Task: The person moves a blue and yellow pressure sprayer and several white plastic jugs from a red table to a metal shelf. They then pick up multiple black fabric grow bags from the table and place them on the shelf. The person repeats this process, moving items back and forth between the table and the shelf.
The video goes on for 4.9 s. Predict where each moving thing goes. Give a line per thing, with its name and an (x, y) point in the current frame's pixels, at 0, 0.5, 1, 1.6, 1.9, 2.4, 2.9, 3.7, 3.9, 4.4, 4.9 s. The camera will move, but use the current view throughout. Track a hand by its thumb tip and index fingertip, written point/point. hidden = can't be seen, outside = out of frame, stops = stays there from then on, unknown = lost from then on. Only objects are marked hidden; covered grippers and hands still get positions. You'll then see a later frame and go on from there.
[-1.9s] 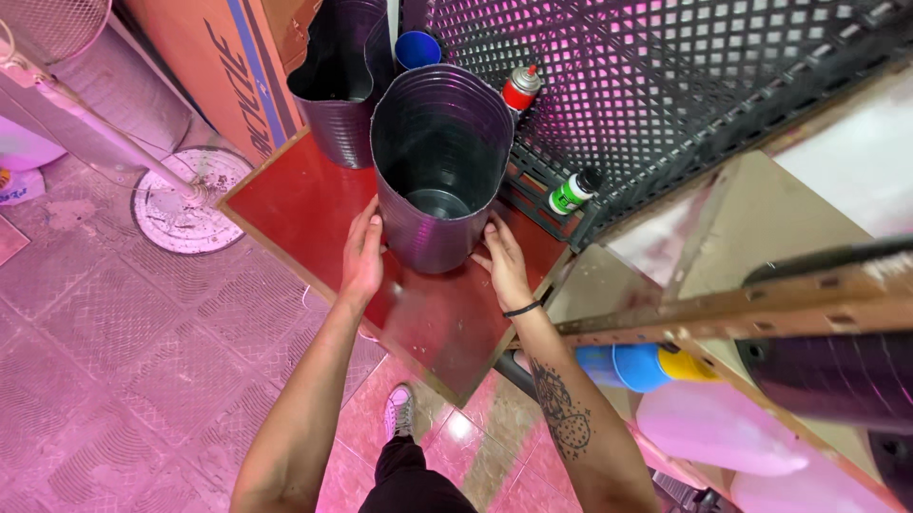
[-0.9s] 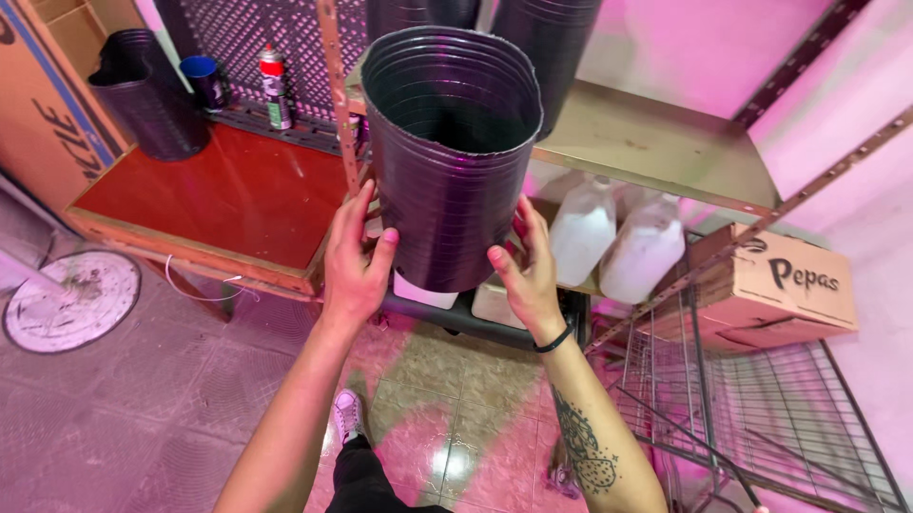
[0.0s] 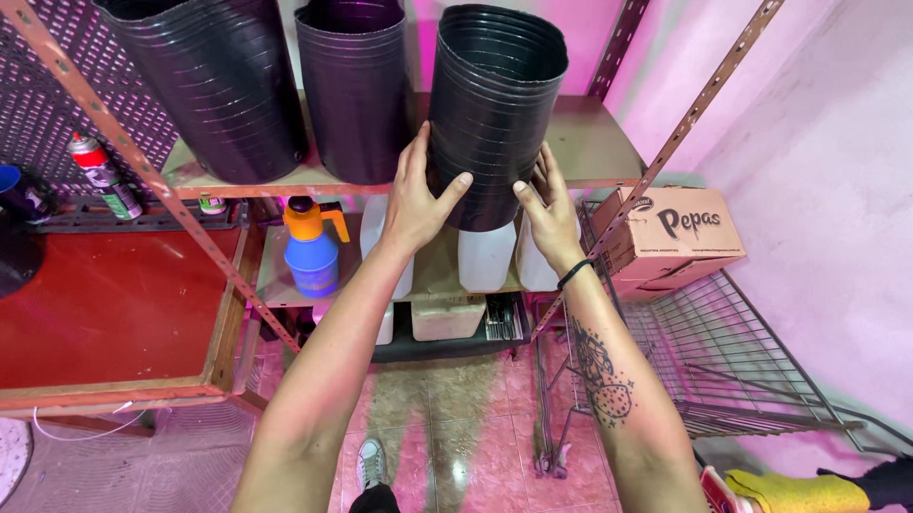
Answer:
black plastic pot with round rim: (489, 117) (486, 88) (468, 107) stops
black plastic pot with crumpled rim: (14, 256) (14, 256) (14, 256) (14, 256) (14, 256) (14, 256) (14, 256) outside (11, 274) (150, 304) (387, 234)
left hand: (469, 176)/(427, 119) (470, 136)/(430, 94) (427, 215)/(399, 179) (127, 423)/(101, 406) (25, 421)/(4, 412) outside outside outside outside (102, 397)/(78, 373) (359, 355)/(326, 313)
right hand: (516, 179)/(543, 137) (509, 143)/(532, 108) (492, 216)/(508, 187) (297, 353)/(289, 324) (200, 347)/(191, 322) (67, 280)/(73, 269) (15, 240)/(36, 239) outside/(11, 239) (32, 263)/(42, 253) (216, 344)/(220, 301) (451, 319)/(458, 278)

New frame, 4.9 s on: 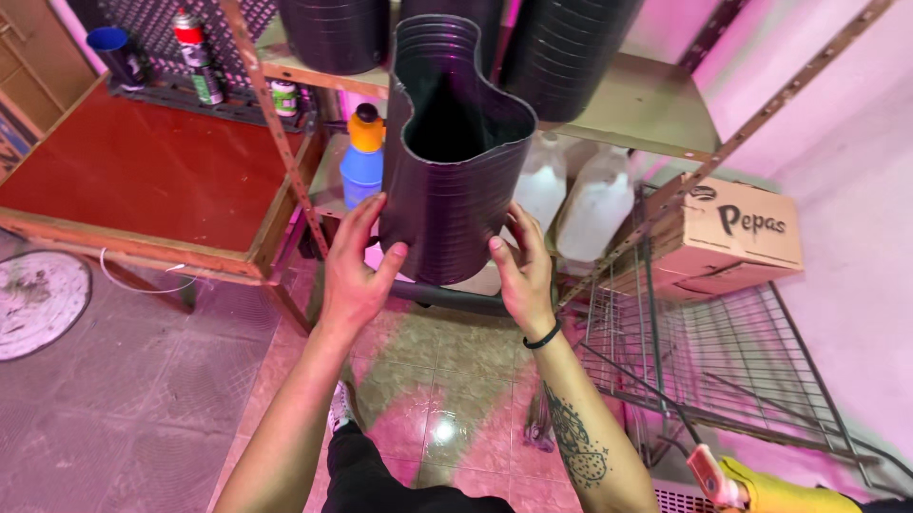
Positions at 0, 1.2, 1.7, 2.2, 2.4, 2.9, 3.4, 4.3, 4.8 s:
black plastic pot with crumpled rim: (449, 154) (702, 70) (700, 56) (681, 76) stops
left hand: (405, 243)/(383, 196) (666, 120)/(646, 80) (661, 102)/(642, 65) (582, 167)/(568, 132) (466, 239)/(455, 207) (325, 376)/(319, 339) outside/(206, 494) outside outside
right hand: (495, 239)/(511, 203) (706, 121)/(736, 106) (704, 98)/(733, 88) (668, 201)/(685, 183) (640, 280)/(650, 256) (586, 408)/(592, 372) outside outside outside

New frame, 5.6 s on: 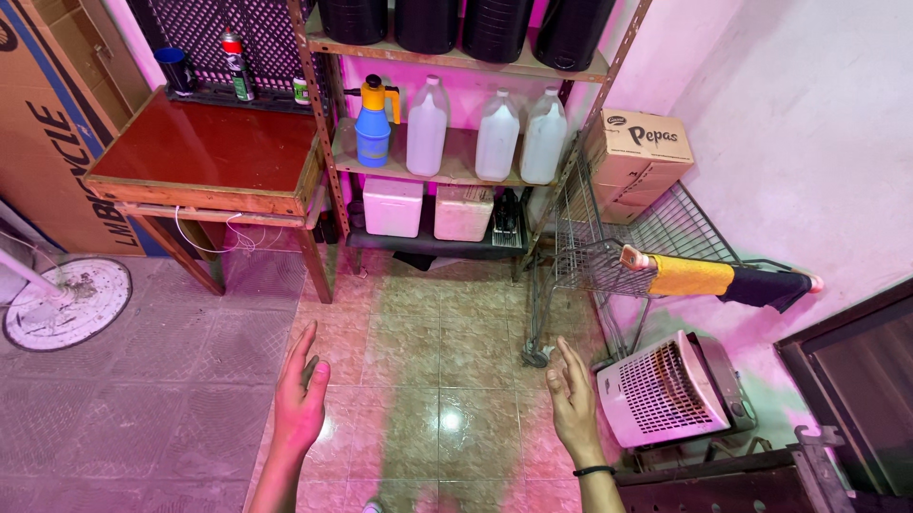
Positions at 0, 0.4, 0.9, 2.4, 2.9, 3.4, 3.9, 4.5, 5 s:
black plastic pot with pinched rim: (352, 21) (352, 21) (352, 21) outside outside (331, 29) (283, 138) (233, 142) (177, 104)
left hand: (324, 361)/(313, 326) (291, 313)/(286, 283) (293, 245)/(289, 218) outside outside (295, 55)/(289, 38) (263, 151)/(253, 144) (208, 160)/(200, 152) (150, 119)/(147, 117)
right hand: (551, 372)/(558, 339) (491, 318)/(502, 292) (452, 246)/(457, 222) outside outside (369, 49)/(373, 38) (321, 143)/(322, 138) (257, 141)/(269, 141) (197, 105)/(209, 104)

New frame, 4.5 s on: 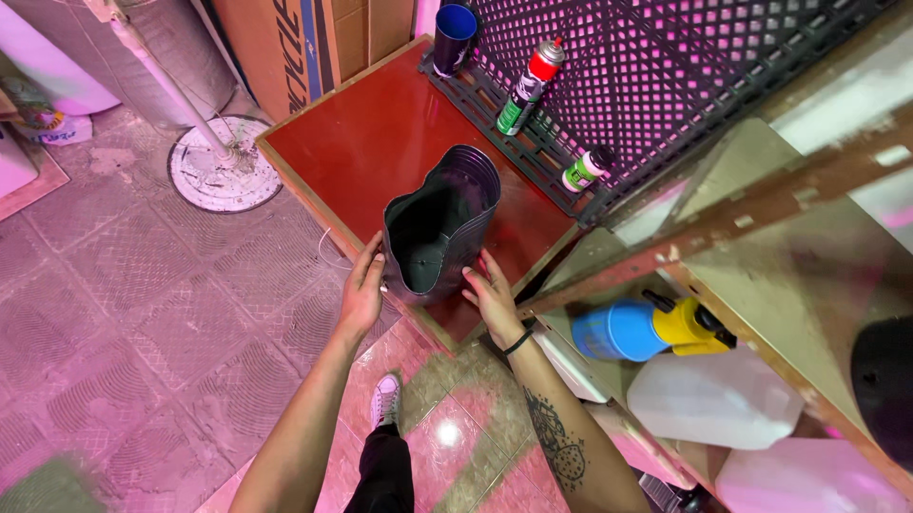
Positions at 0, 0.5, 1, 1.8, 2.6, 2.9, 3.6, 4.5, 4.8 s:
black plastic pot with pinched rim: (438, 224) (413, 95) (408, 38) (402, 50) stops
black plastic pot with wavy rim: (885, 388) (885, 388) (885, 388) (885, 388) (885, 388) (885, 388) (885, 388) outside (848, 433)
left hand: (381, 257)/(382, 230) (364, 125)/(366, 111) (364, 58)/(365, 49) (337, 130)/(341, 123) (462, 455)/(478, 416) outside outside outside outside
right hand: (463, 267)/(483, 249) (434, 137)/(455, 128) (430, 76)/(450, 74) (438, 161)/(450, 155) outside/(651, 500) outside outside outside outside

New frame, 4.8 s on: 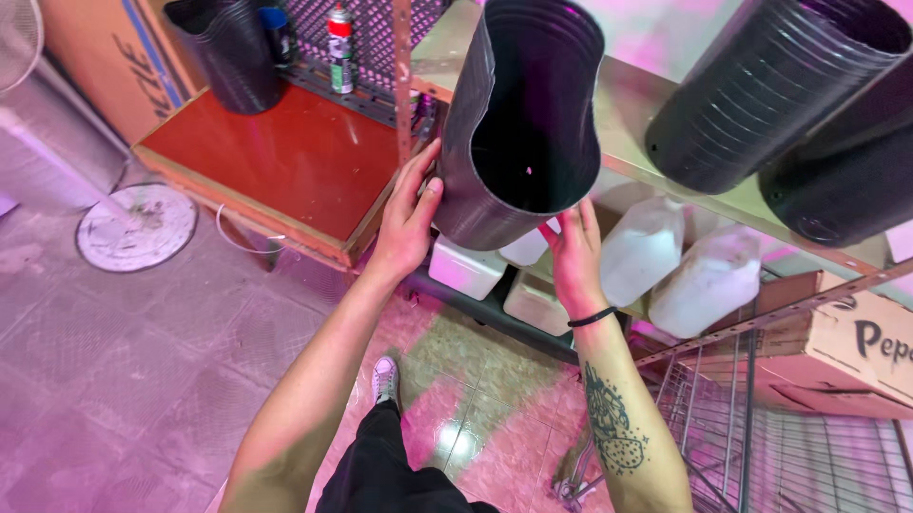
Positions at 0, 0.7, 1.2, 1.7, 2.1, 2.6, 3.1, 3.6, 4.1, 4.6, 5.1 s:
black plastic pot with wavy rim: (516, 128) (348, 195) (314, 133) (295, 79) (295, 73) (298, 83) stops
left hand: (436, 180)/(440, 141) (309, 228)/(308, 202) (271, 153)/(270, 142) (248, 87)/(255, 91) (246, 84)/(254, 84) (233, 138)/(239, 135) (260, 244)/(266, 222) (428, 306)/(441, 279) (601, 244)/(609, 216) (690, 139)/(684, 107) (709, 104)/(698, 74)
right hand: (568, 202)/(576, 173) (387, 206)/(386, 200) (345, 144)/(349, 146) (313, 90)/(328, 100) (311, 81)/(327, 91) (322, 135)/(331, 137) (397, 248)/(395, 231) (598, 380)/(595, 341) (783, 379)/(774, 340) (817, 231)/(814, 209) (814, 143)/(813, 132)

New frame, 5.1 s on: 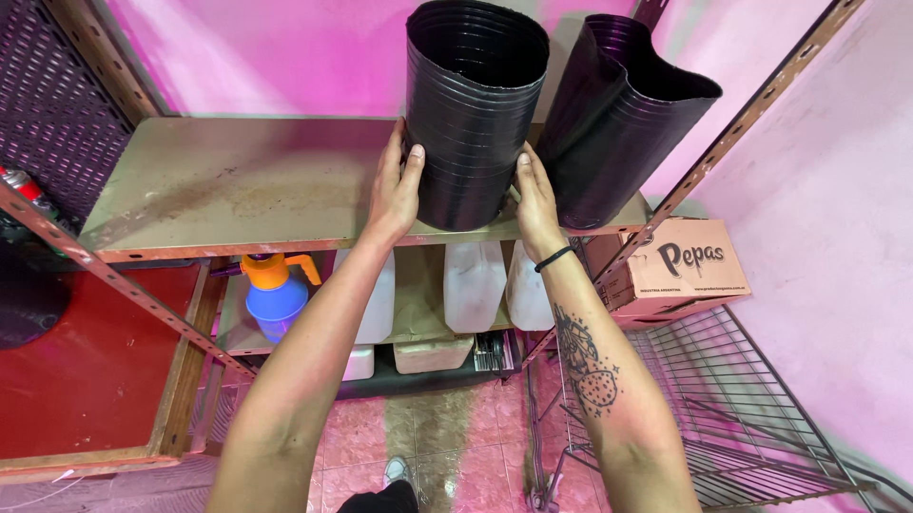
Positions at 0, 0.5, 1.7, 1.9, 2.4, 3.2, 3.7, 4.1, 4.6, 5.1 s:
black plastic pot with round rim: (471, 117) (467, 170) (77, 481) outside outside outside outside outside hidden hidden
left hand: (418, 148)/(400, 118) (387, 224)/(372, 176) outside outside outside outside outside outside/(55, 494) (338, 480)/(351, 438) (525, 357)/(528, 317)
right hand: (520, 152)/(521, 136) (524, 229)/(527, 194) (151, 468)/(153, 438) (65, 441)/(78, 425) outside outside outside (195, 450)/(193, 423) (556, 487)/(537, 442) (732, 424)/(710, 381)

